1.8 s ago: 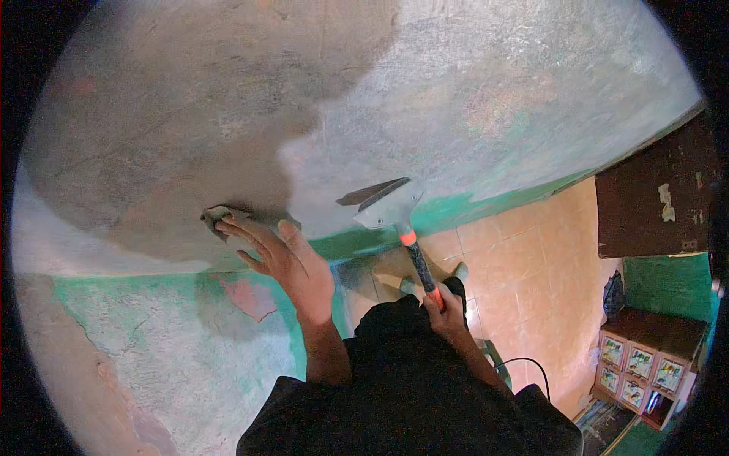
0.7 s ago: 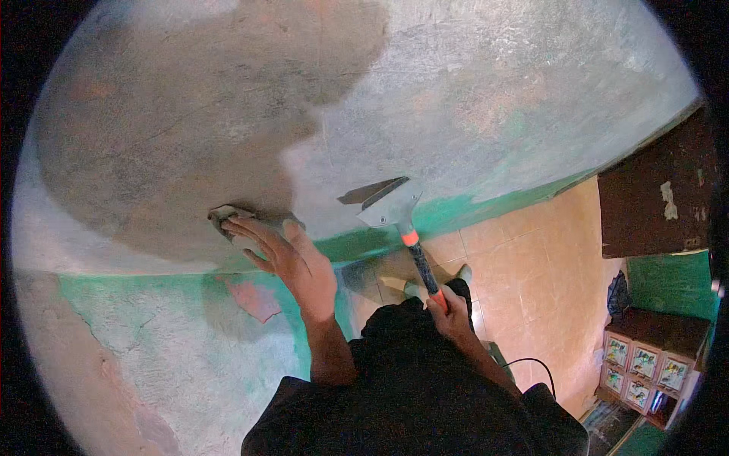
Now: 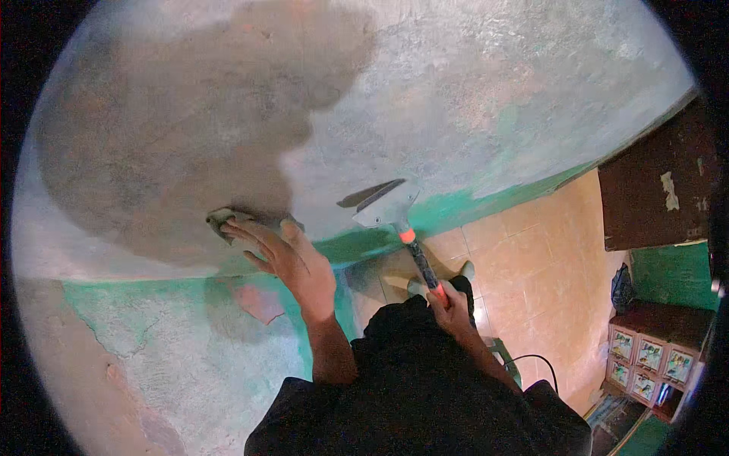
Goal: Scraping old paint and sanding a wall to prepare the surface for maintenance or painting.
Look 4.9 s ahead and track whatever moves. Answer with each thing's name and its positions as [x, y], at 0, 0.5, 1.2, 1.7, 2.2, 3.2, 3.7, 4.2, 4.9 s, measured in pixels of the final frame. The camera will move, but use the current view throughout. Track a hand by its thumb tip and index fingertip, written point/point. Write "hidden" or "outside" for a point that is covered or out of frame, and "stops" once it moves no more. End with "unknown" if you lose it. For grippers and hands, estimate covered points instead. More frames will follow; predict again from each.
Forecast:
metal scraper with black and orange handle: [408, 236] [407, 232] [409, 230] [413, 229] [412, 230] [410, 232] [425, 219] stops
right hand: [429, 296]/[434, 289] [429, 294]/[434, 289] [433, 290]/[437, 285] [436, 289]/[440, 282] [434, 294]/[438, 288] [433, 292]/[437, 285] [441, 287]/[444, 279] stops

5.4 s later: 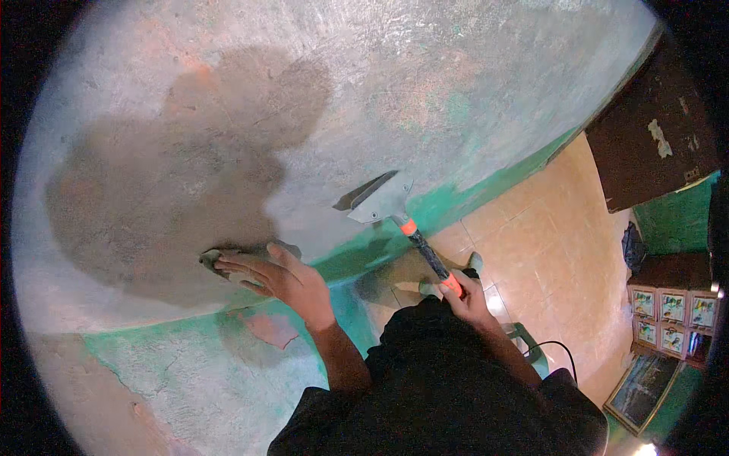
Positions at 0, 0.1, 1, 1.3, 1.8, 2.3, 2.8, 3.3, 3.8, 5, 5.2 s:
folded gray sandpaper: [215, 260] [219, 260] [219, 264] [234, 266] [236, 264] [234, 259] [234, 259] [235, 260] hidden [251, 258] [252, 257]
left hand: [275, 247]/[225, 256] [275, 246]/[228, 255] [275, 249]/[234, 261] [303, 241]/[267, 250] [303, 237]/[264, 248] [298, 235]/[257, 249] [294, 240]/[249, 254] [291, 237]/[243, 252] unknown
right hand: [443, 288]/[441, 282] [442, 287]/[444, 283] [443, 288]/[446, 279] [446, 286]/[447, 272] [443, 285]/[448, 276] [440, 280]/[443, 271] [441, 283]/[442, 268] [439, 281]/[442, 269] [443, 279]/[444, 265] [448, 284]/[451, 276] [450, 282]/[451, 275]

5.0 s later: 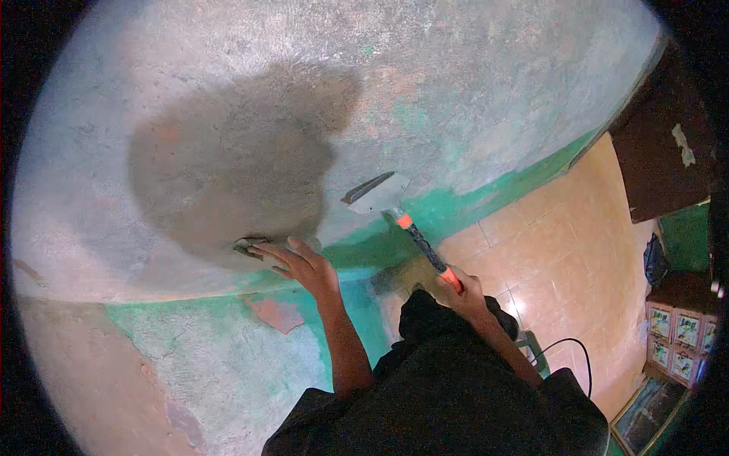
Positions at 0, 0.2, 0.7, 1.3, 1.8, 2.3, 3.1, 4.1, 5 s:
metal scraper with black and orange handle: [404, 221] [405, 221] [410, 220] [407, 218] [422, 216] [437, 211] [439, 215] [439, 208] [438, 209]
right hand: [438, 283]/[442, 275] [440, 282]/[442, 274] [441, 280]/[443, 272] [439, 281]/[441, 276] [450, 278]/[450, 271] [459, 276]/[460, 264] [462, 271]/[464, 261] stops

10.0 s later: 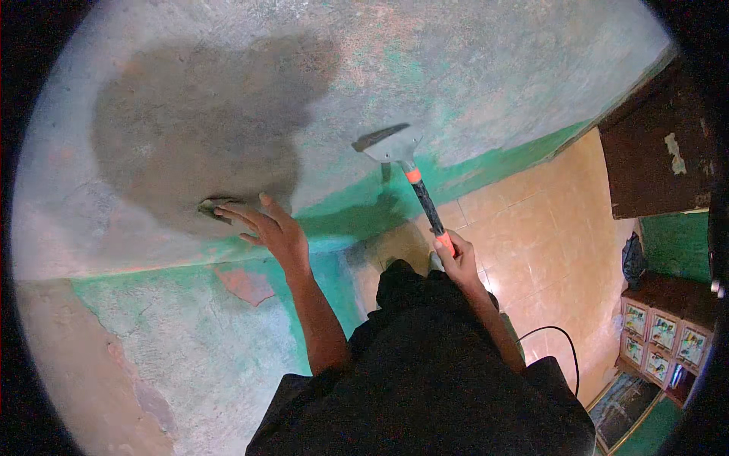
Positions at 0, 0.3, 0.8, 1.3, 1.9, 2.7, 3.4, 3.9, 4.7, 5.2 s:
metal scraper with black and orange handle: [413, 176] [412, 179] [411, 180] [412, 181] [427, 165] [421, 173] [424, 167] [438, 169] [402, 187] [402, 184]
right hand: [435, 244]/[436, 241] [435, 245]/[436, 244] [435, 247]/[436, 244] [436, 248]/[436, 242] [439, 241]/[440, 233] [432, 247]/[435, 252] [438, 243]/[437, 249] [444, 241]/[439, 236] [436, 248]/[439, 235] [440, 243]/[444, 228]

